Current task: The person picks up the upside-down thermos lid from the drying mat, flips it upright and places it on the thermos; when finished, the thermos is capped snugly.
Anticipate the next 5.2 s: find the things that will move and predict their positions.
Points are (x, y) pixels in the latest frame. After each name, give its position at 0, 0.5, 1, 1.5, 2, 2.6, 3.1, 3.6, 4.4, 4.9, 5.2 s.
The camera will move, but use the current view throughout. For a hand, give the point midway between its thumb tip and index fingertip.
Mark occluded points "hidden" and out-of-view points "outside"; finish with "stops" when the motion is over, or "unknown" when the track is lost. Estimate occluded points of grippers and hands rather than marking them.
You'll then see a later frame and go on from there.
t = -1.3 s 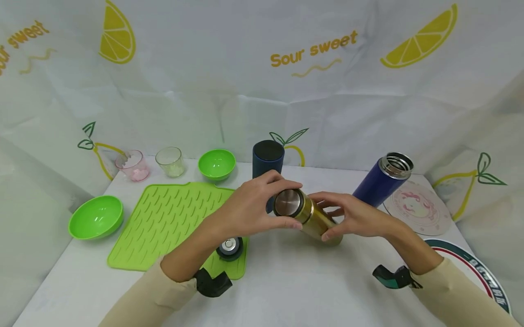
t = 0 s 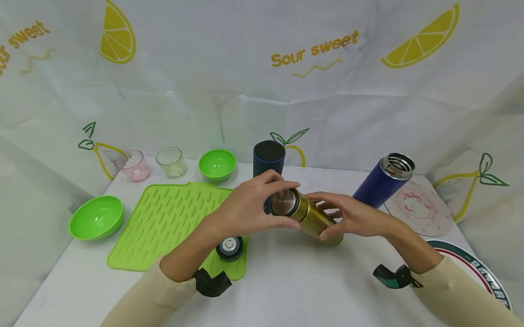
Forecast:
gold thermos body: (318, 223) (318, 223) (317, 224) (318, 222) (317, 226) (317, 224) (319, 215) (317, 190) (316, 184) stops
gold lid with silver top: (288, 204) (288, 205) (286, 203) (287, 200) (286, 210) (286, 208) (305, 186) (325, 159) (330, 154) stops
left hand: (303, 211) (303, 211) (304, 207) (302, 203) (297, 221) (295, 217) (270, 216) (243, 234) (238, 249) stops
right hand: (316, 217) (316, 217) (316, 217) (316, 216) (315, 222) (315, 220) (325, 206) (329, 180) stops

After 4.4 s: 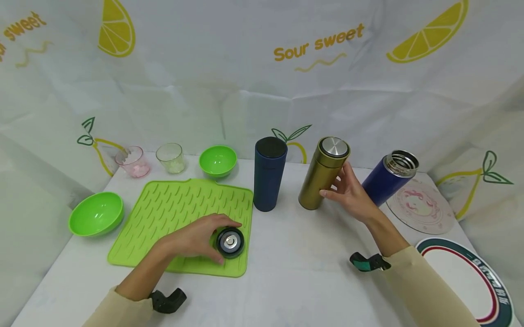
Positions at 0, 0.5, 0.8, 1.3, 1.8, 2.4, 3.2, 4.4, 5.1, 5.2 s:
blue and black thermos lid: (230, 242) (229, 242) (230, 241) (244, 232) (276, 218) (290, 210) (297, 212) (298, 204) stops
left hand: (239, 246) (239, 247) (239, 247) (253, 236) (283, 220) (295, 212) (301, 214) (297, 206) (299, 210) (299, 210)
right hand: (332, 173) (334, 172) (333, 174) (343, 184) (346, 199) (319, 207) (314, 212) (322, 209) (316, 212) (315, 214)

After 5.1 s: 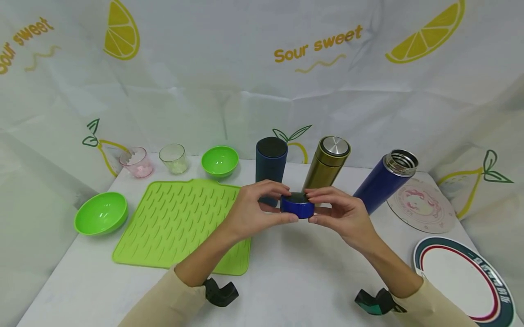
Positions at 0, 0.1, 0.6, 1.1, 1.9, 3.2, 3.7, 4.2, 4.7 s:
blue and black thermos lid: (297, 205) (296, 205) (297, 205) (293, 208) (280, 211) (279, 204) (292, 198) (299, 204) (298, 203)
bright blue thermos body: (384, 182) (384, 182) (384, 182) (384, 182) (384, 182) (367, 194) (329, 219) (321, 225) (321, 224)
left hand: (300, 209) (299, 209) (302, 217) (301, 219) (287, 223) (284, 215) (297, 210) (303, 214) (299, 213)
right hand: (316, 211) (316, 213) (315, 217) (319, 214) (417, 173) (375, 194) (334, 218) (323, 222) (323, 219)

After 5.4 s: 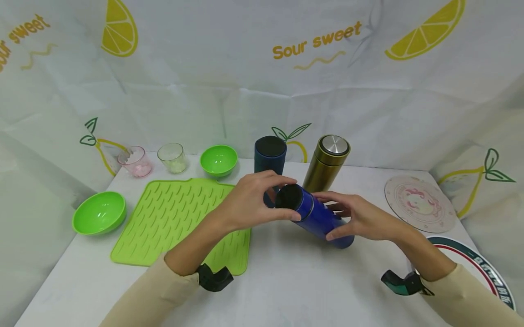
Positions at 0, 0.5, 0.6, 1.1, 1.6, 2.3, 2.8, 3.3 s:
left hand: (303, 202) (304, 204) (305, 205) (305, 209) (308, 204) (304, 203) (308, 208) (308, 217)

